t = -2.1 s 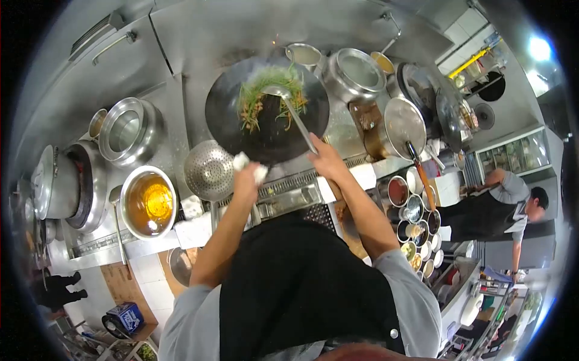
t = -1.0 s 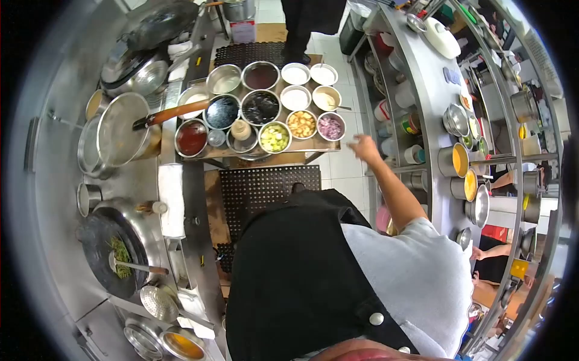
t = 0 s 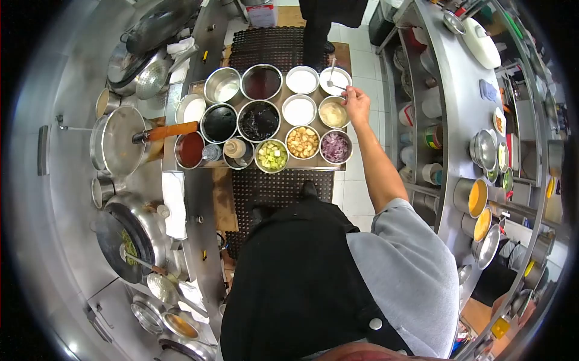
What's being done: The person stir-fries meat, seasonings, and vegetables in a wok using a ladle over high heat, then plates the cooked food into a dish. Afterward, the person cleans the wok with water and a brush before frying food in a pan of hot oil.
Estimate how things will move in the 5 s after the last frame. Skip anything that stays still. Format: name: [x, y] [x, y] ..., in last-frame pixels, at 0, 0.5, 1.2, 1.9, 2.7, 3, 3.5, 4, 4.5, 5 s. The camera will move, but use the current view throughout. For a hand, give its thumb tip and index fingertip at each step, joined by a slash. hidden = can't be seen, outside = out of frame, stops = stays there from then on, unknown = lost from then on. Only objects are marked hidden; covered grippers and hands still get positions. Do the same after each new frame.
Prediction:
steel ladle with wooden handle: [140, 261] [140, 261] [140, 261] [140, 261] [138, 264] [127, 251] [124, 248] [122, 250] [122, 248] [127, 251]
small white cloth: [230, 268] [232, 278] [238, 307] [226, 270] [160, 292] [142, 283] [151, 282] [156, 284] [155, 282] [145, 278]
small metal seasoning spoon: [337, 87] [318, 93] [110, 243] [334, 126] hidden hidden hidden hidden hidden hidden
stir-fried green vegetables with meat: [128, 247] [128, 247] [128, 247] [128, 247] [128, 247] [123, 246] [133, 251] [111, 243] [115, 241] [125, 246]
left hand: [229, 271]/[224, 270] [243, 272]/[239, 272] [240, 302]/[240, 304] [232, 271]/[229, 271] [153, 294]/[156, 285] [134, 282]/[138, 276] [148, 278]/[149, 277] [153, 281]/[154, 280] [151, 279]/[151, 278] [141, 275]/[142, 274]
right hand: [349, 85]/[346, 86] [325, 85]/[322, 83] [109, 241]/[111, 238] [341, 122]/[346, 118] [158, 267]/[143, 262] [138, 256]/[128, 248] [135, 250]/[123, 244] [137, 254]/[124, 247] stops

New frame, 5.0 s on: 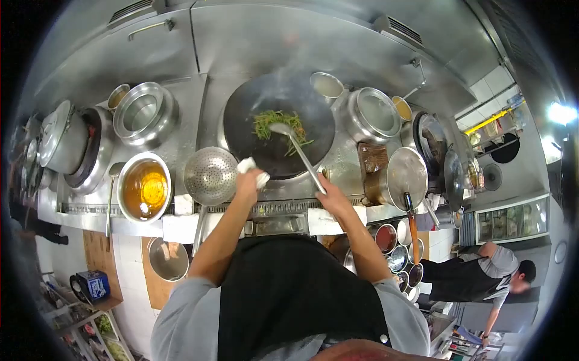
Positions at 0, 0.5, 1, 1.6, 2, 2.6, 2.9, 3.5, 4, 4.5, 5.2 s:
black wok: [279, 126] [282, 131] [283, 128] [280, 123] [281, 121] [280, 126] [278, 130] [275, 127] [281, 130] [285, 131] [267, 147]
steel ladle with wooden handle: [304, 160] [314, 172] [310, 164] [296, 170] [295, 155] [321, 183] [302, 170] [296, 158] [312, 170] [315, 164] [306, 175]
small white cloth: [253, 171] [257, 181] [257, 180] [255, 182] [246, 218] [260, 171] [258, 173] [253, 173] [256, 183] [262, 186] [233, 214]
stir-fried green vegetables with meat: [280, 128] [274, 140] [277, 128] [275, 132] [275, 128] [277, 127] [278, 136] [275, 125] [276, 136] [279, 135] [293, 114]
left hand: [260, 168]/[259, 168] [264, 175]/[262, 176] [264, 175]/[263, 174] [257, 170]/[259, 173] [253, 212]/[255, 212] [265, 164]/[266, 165] [261, 170]/[263, 169] [256, 169]/[257, 169] [261, 178]/[260, 178] [268, 181]/[267, 181] [243, 205]/[243, 203]
right hand: [317, 192]/[320, 168] [330, 204]/[331, 181] [325, 199]/[324, 176] [311, 204]/[312, 180] [305, 181]/[310, 160] [329, 212]/[335, 191] [313, 202]/[316, 179] [307, 191]/[311, 170] [326, 205]/[324, 182] [333, 198]/[330, 174] [313, 215]/[320, 188]

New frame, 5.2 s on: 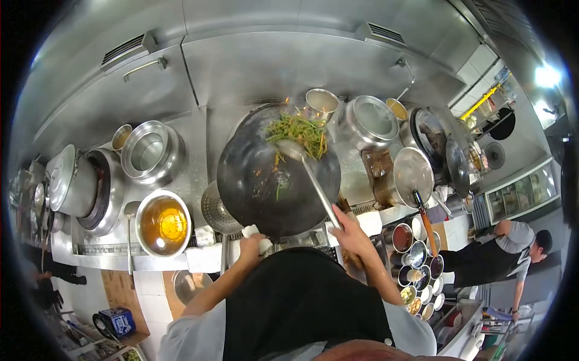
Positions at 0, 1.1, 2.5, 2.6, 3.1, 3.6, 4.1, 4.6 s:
black wok: [279, 171] [291, 164] [335, 275] [328, 293] outside outside outside outside
steel ladle with wooden handle: [320, 192] [328, 208] [330, 317] [315, 332] outside outside outside outside
small white cloth: [256, 238] [262, 209] [278, 298] [275, 305] outside outside outside outside
stir-fried green vegetables with meat: [297, 135] [292, 169] [333, 247] [317, 272] [334, 360] outside outside outside
left hand: [264, 229]/[264, 227] [264, 203]/[265, 204] [285, 302]/[286, 296] [282, 307]/[281, 305] outside outside outside outside
right hand: [333, 228]/[335, 202] [335, 252]/[342, 228] [318, 335]/[321, 322] [311, 345]/[312, 339] outside outside outside outside

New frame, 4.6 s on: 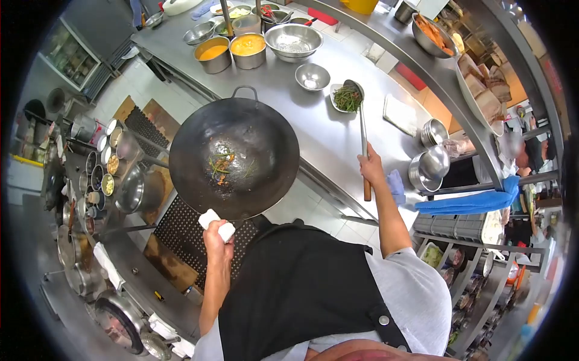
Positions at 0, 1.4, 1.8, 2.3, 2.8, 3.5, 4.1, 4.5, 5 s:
black wok: [234, 159] [302, 100] [289, 63] [282, 48] [290, 48] [292, 45] [275, 107] [199, 232] [121, 305]
steel ladle with wooden handle: [363, 134] [352, 135] [303, 91] [302, 76] [313, 68] [354, 107] [335, 111] [244, 213] [128, 270]
small white cloth: [216, 225] [272, 157] [253, 113] [245, 94] [249, 93] [261, 87] [237, 170] [207, 284] [159, 334]
left hand: [220, 218]/[222, 220] [277, 151]/[274, 152] [258, 107]/[255, 107] [252, 90]/[248, 89] [256, 88]/[253, 88] [266, 82]/[264, 81] [241, 162]/[241, 161] [207, 276]/[207, 278] [154, 330]/[156, 331]
right hand: [359, 154]/[365, 139] [366, 171]/[367, 152] [325, 123]/[323, 103] [321, 106]/[321, 88] [333, 99]/[333, 83] [375, 135]/[372, 118] [359, 150]/[354, 136] [281, 220]/[294, 223] [145, 266]/[159, 261]

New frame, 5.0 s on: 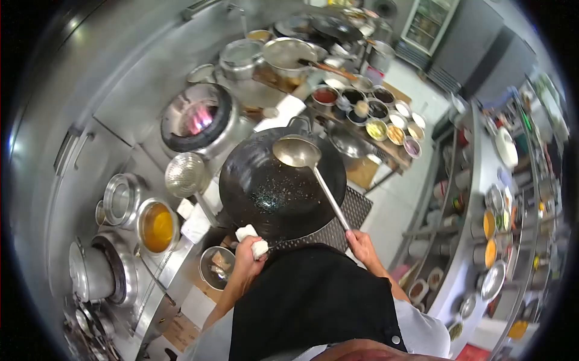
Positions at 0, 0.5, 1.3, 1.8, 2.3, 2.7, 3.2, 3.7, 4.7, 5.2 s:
black wok: [282, 184] [211, 140] [192, 121] stops
steel ladle with wooden handle: [326, 191] [265, 74] [214, 63] [227, 77] [238, 57] [244, 49] [222, 64] [186, 90] [232, 55] [191, 81]
small white cloth: [252, 240] [206, 174] [198, 133] [196, 131] [196, 133] [198, 134] [193, 137] [194, 172] [199, 97] [203, 113]
left hand: [257, 234]/[253, 235] [207, 168]/[206, 171] [197, 128]/[198, 130] [193, 124]/[196, 128] [196, 127]/[194, 130] [196, 128]/[195, 130] [187, 132]/[195, 135] [196, 164]/[193, 167] [203, 95]/[197, 94] [201, 107]/[202, 108]
right hand: [348, 229]/[350, 242] [271, 96]/[274, 94] [216, 63]/[216, 64] [238, 75]/[236, 78] [234, 53]/[235, 54] [244, 56]/[244, 57] [229, 64]/[222, 67] [197, 94]/[191, 97] [236, 57]/[238, 59] [204, 85]/[199, 87]

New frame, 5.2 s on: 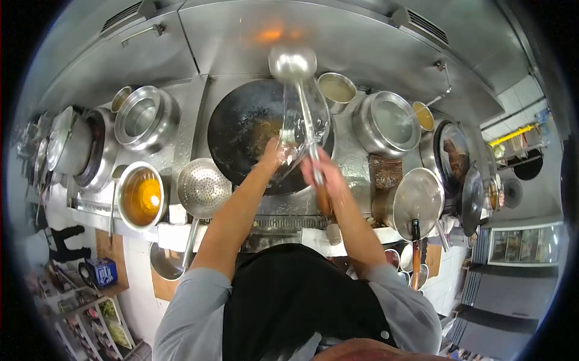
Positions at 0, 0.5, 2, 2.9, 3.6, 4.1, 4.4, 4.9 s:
steel ladle with wooden handle: [308, 126] [382, 135] [246, 175] [236, 169] [201, 225] [192, 223] stops
small white cloth: [286, 150] [207, 167] [222, 206] [219, 208] [210, 268] [224, 215] [244, 191] [234, 188]
bamboo wok brush: [332, 227] [332, 227] [327, 235] [308, 125] [255, 113] [266, 112] [278, 162] [290, 169]
left hand: [291, 142]/[293, 140] [211, 158]/[211, 152] [224, 195]/[234, 199] [212, 215]/[213, 201] [219, 274]/[212, 265] [222, 208]/[228, 205] [250, 184]/[243, 182] [239, 182]/[231, 181]
right hand: [313, 158]/[307, 145] [373, 137]/[384, 132] [324, 243]/[330, 225] [313, 138]/[319, 126] [258, 132]/[266, 127] [276, 128]/[280, 124] [290, 170]/[290, 163] [304, 176]/[302, 169]

